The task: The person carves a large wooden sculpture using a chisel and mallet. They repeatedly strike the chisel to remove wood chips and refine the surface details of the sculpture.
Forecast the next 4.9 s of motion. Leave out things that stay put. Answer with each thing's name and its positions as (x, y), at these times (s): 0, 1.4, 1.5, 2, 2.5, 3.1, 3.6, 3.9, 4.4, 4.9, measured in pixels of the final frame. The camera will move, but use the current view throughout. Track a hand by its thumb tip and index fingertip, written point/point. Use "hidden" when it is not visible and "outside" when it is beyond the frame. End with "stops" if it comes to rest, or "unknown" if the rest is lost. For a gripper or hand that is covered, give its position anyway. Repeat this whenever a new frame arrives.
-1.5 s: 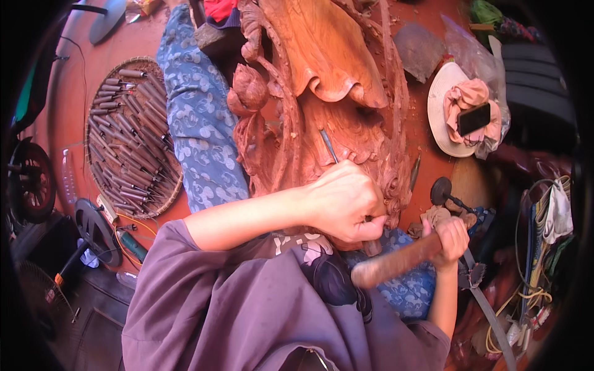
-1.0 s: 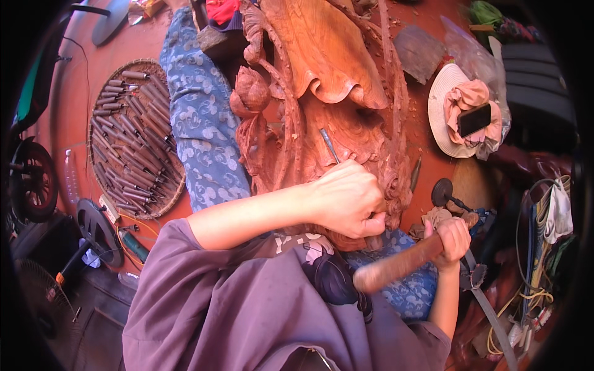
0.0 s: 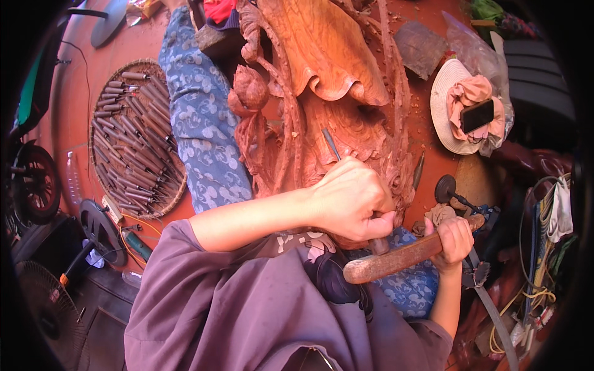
wood-handled metal chisel: (334, 150) (331, 144) (332, 144) (357, 192) (363, 185) (356, 171) stops
wooden club mallet: (413, 252) (417, 238) (418, 245) (447, 299) (473, 312) (495, 297) (498, 297) (483, 300) (465, 290) (459, 305)
left hand: (385, 221)/(365, 213) (375, 208)/(356, 201) (377, 209)/(358, 201) (402, 290)/(379, 271) (426, 275)/(396, 259) (434, 232)/(409, 239) (437, 227)/(409, 235) (434, 224)/(409, 233) (430, 228)/(405, 233) (426, 233)/(398, 233)
right hand: (429, 222)/(440, 228) (432, 216)/(440, 223) (432, 217)/(440, 224) (455, 259)/(474, 270) (455, 255)/(486, 254) (459, 252)/(493, 248) (481, 251)/(490, 249) (466, 249)/(479, 253) (451, 258)/(467, 260) (449, 249)/(457, 260)

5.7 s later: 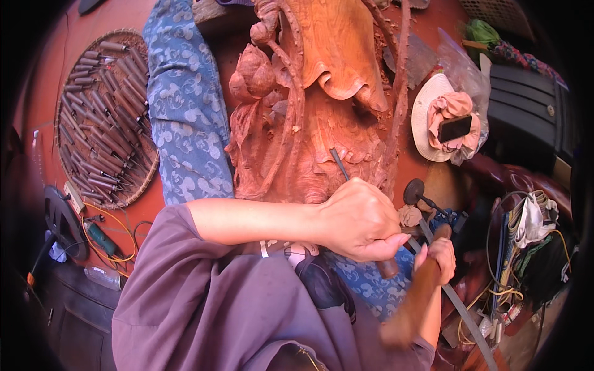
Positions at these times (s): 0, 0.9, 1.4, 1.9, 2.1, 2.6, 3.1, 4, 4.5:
wood-handled metal chisel: (343, 170) (358, 179) (354, 170) (353, 169) (357, 169) (355, 176) (336, 184) (339, 173) (340, 171)
wooden club mallet: (420, 291) (480, 273) (485, 284) (473, 286) (474, 276) (485, 281) (421, 298) (385, 305) (384, 290)
left hand: (398, 242)/(372, 237) (438, 233)/(412, 236) (449, 193)/(412, 214) (449, 196)/(406, 219) (445, 226)/(409, 232) (434, 231)/(414, 236) (341, 292)/(330, 266) (336, 259)/(319, 243) (346, 253)/(330, 238)
right hand: (420, 242)/(433, 252) (439, 242)/(459, 243) (438, 254)/(459, 248) (434, 251)/(454, 248) (440, 249)/(457, 247) (439, 252)/(455, 247) (403, 262)/(438, 254) (407, 270)/(425, 282) (414, 262)/(420, 272)

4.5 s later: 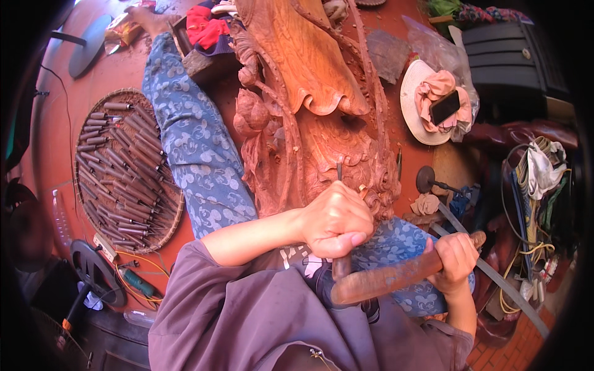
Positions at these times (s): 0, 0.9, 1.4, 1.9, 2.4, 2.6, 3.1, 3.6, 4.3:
wooden club mallet: (408, 273) (434, 291) (435, 285) (456, 272) (453, 281) (447, 270) (442, 262) (447, 269) (451, 264)
left hand: (359, 242)/(344, 233) (383, 241)/(374, 234) (396, 235)/(386, 230) (395, 241)/(384, 239) (402, 227)/(391, 228) (401, 224)/(394, 225) (407, 221)/(397, 221) (405, 219)/(393, 218) (410, 232)/(394, 227)
right hand: (431, 241)/(438, 248) (428, 245)/(441, 250) (430, 239)/(442, 243) (435, 226)/(455, 230) (436, 231)/(455, 233) (438, 225)/(452, 230) (433, 227)/(447, 230) stops

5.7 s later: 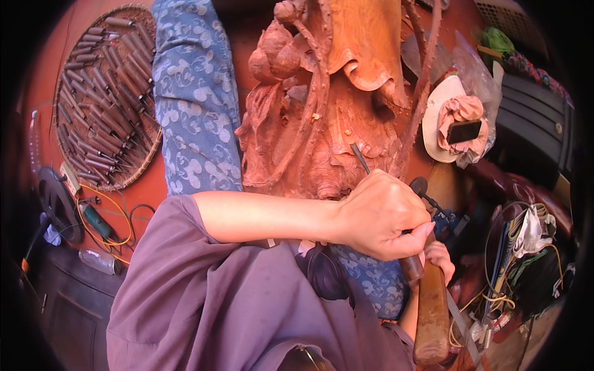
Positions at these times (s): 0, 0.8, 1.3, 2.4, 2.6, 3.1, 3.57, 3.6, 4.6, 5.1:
wood-handled metal chisel: (364, 163) (360, 161) (357, 153) (368, 162) (368, 162) (366, 163) (363, 162) (363, 162) (354, 152) (362, 177)
wooden club mallet: (432, 297) (420, 294) (415, 291) (454, 278) (452, 285) (446, 296) (433, 283) (434, 292) (412, 277) (417, 275)
left hand: (418, 229)/(403, 228) (412, 227)/(395, 224) (410, 225)/(393, 220) (456, 195)/(420, 213) (453, 199)/(417, 216) (438, 209)/(405, 220) (429, 214)/(399, 220) (429, 215)/(399, 221) (413, 217)/(387, 216) (406, 263)/(384, 252)
right hand: (418, 246)/(431, 253) (415, 246)/(429, 253) (416, 243)/(425, 251) (418, 246)/(434, 245) (419, 246)/(435, 246) (416, 248)/(428, 247) (414, 247)/(430, 252) (414, 246)/(430, 251) (416, 240)/(426, 248) (409, 238)/(429, 241)

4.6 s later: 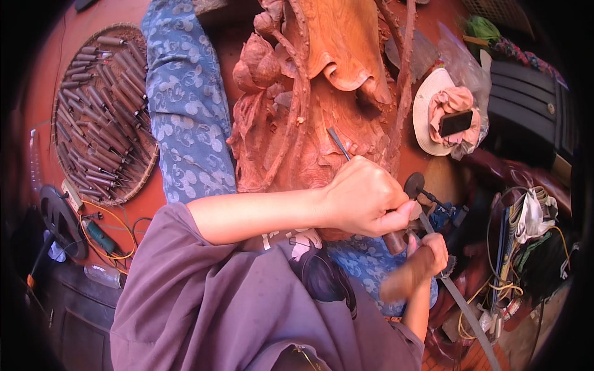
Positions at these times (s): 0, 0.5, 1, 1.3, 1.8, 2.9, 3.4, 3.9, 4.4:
wood-handled metal chisel: (343, 150) (353, 174) (346, 157) (346, 158) (342, 154) (348, 162) (345, 158) (340, 154) (338, 152)
wooden club mallet: (412, 271) (417, 268) (401, 271) (406, 276) (404, 270) (412, 283) (403, 272) (412, 262) (406, 263)
left hand: (406, 210)/(380, 211) (402, 256)/(379, 247) (402, 227)/(380, 224) (398, 224)/(378, 220) (391, 223)/(377, 218) (394, 237)/(381, 232) (389, 233)/(373, 225) (380, 230)/(363, 221) (370, 229)/(359, 221)
right hand: (414, 234)/(424, 241) (407, 232)/(427, 234) (408, 236)/(421, 244) (410, 239)/(421, 247) (408, 236)/(420, 245) (408, 240)/(423, 247) (407, 241)/(420, 248) (429, 239)/(438, 247) (426, 230)/(435, 239)

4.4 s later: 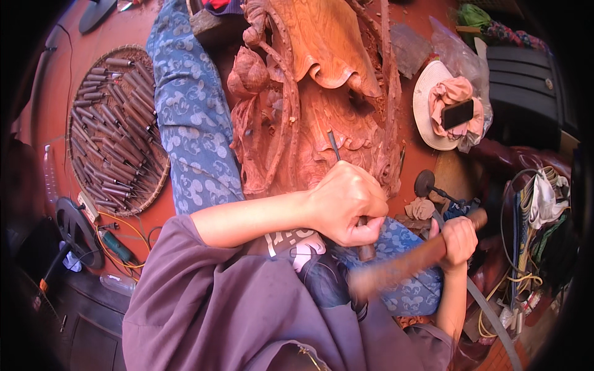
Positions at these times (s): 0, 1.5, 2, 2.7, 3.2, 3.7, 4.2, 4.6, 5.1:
wood-handled metal chisel: (336, 150) (332, 145) (329, 140) (341, 153) (340, 154) (340, 151) (338, 149) (331, 139) (339, 160)
wooden club mallet: (416, 260) (419, 272) (419, 264) (426, 280) (422, 278) (422, 276) (420, 274) (414, 248) (418, 262)
left hand: (373, 223)/(361, 216) (361, 218)/(350, 207) (371, 219)/(358, 210) (394, 220)/(372, 216) (394, 220)/(370, 217) (386, 219)/(365, 214) (382, 217)/(363, 211) (375, 212)/(358, 205) (380, 237)/(362, 227)
right hand: (435, 225)/(443, 232) (439, 223)/(447, 231) (440, 220)/(450, 228) (431, 227)/(452, 231) (430, 226)/(448, 231) (433, 224)/(447, 230) (431, 223)/(443, 233) (432, 218)/(444, 226) (419, 229)/(447, 229)

